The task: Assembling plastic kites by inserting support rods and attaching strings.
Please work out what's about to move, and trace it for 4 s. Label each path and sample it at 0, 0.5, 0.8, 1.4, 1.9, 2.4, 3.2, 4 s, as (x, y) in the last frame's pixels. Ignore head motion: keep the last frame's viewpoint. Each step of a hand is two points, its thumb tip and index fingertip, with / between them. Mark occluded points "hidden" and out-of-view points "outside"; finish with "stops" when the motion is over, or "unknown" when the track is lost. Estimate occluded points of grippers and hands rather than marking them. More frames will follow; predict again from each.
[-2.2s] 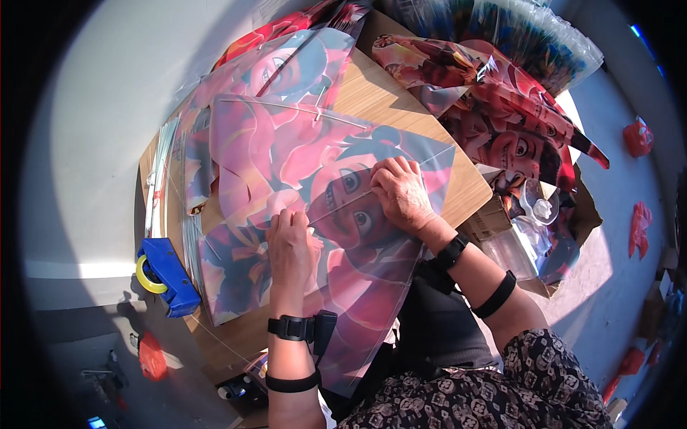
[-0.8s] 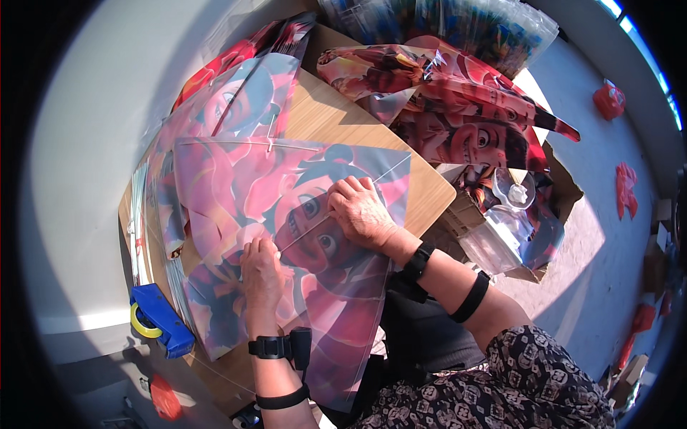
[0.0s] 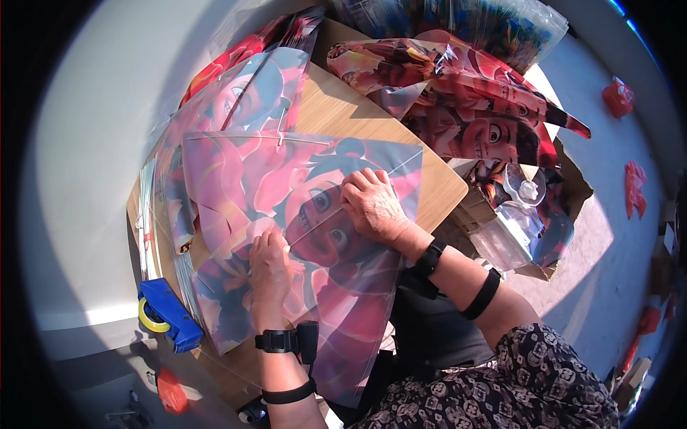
translucent pink cartoon kite sheet: (298, 239) (298, 239) (298, 239) (299, 238) (297, 238) (298, 238) (301, 229) (261, 276)
left hand: (284, 247)/(282, 241) (283, 248)/(281, 245) (285, 247)/(283, 243) (287, 247)/(283, 236) (285, 247)/(283, 240) (286, 247)/(282, 240) (257, 372)/(251, 380) (284, 402)/(289, 404)
right hand: (347, 205)/(348, 199) (347, 202)/(347, 196) (348, 203)/(348, 195) (350, 204)/(349, 197) (347, 204)/(348, 197) (348, 208)/(350, 197) (355, 187)/(353, 170) (281, 399)/(290, 402)

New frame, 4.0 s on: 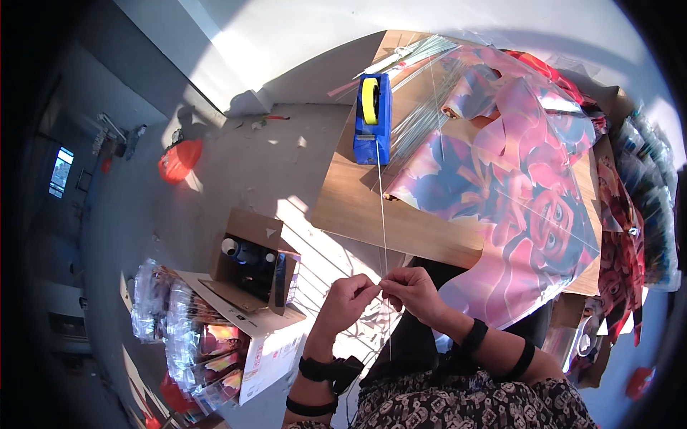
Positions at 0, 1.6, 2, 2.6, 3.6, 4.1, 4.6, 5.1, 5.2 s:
strip of clear tape: (381, 214) (371, 300) (371, 280) (366, 258) (359, 261) (360, 260) (503, 250) (554, 243) (556, 238)
left hand: (377, 287)/(374, 293) (361, 365)/(359, 367) (364, 365)/(363, 365) (359, 365)/(357, 366) (351, 366)/(349, 370) (344, 366)/(343, 368) (381, 280)/(377, 280) (466, 210)/(464, 209) (472, 203)/(471, 201)
right hand: (379, 282)/(380, 292) (373, 241)/(380, 242) (380, 210)/(383, 206) (369, 153)/(370, 154) (372, 152)/(371, 154) (363, 166)/(368, 168) (592, 226)/(596, 230) (600, 273)/(603, 276) (598, 268)/(600, 272)

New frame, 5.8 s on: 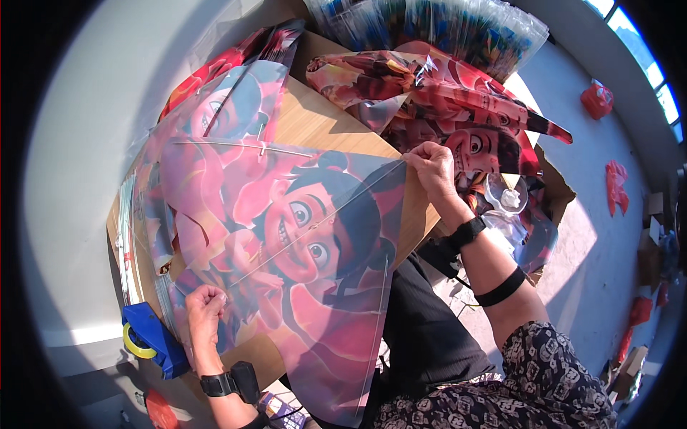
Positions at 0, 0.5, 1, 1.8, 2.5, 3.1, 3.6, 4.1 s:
left hand: (222, 297)/(223, 295) (225, 294)/(225, 293) (226, 295)/(225, 293) (233, 285)/(232, 285) (231, 279)/(231, 282) (234, 282)/(233, 286) (230, 295)/(225, 294) (331, 266)/(319, 240)

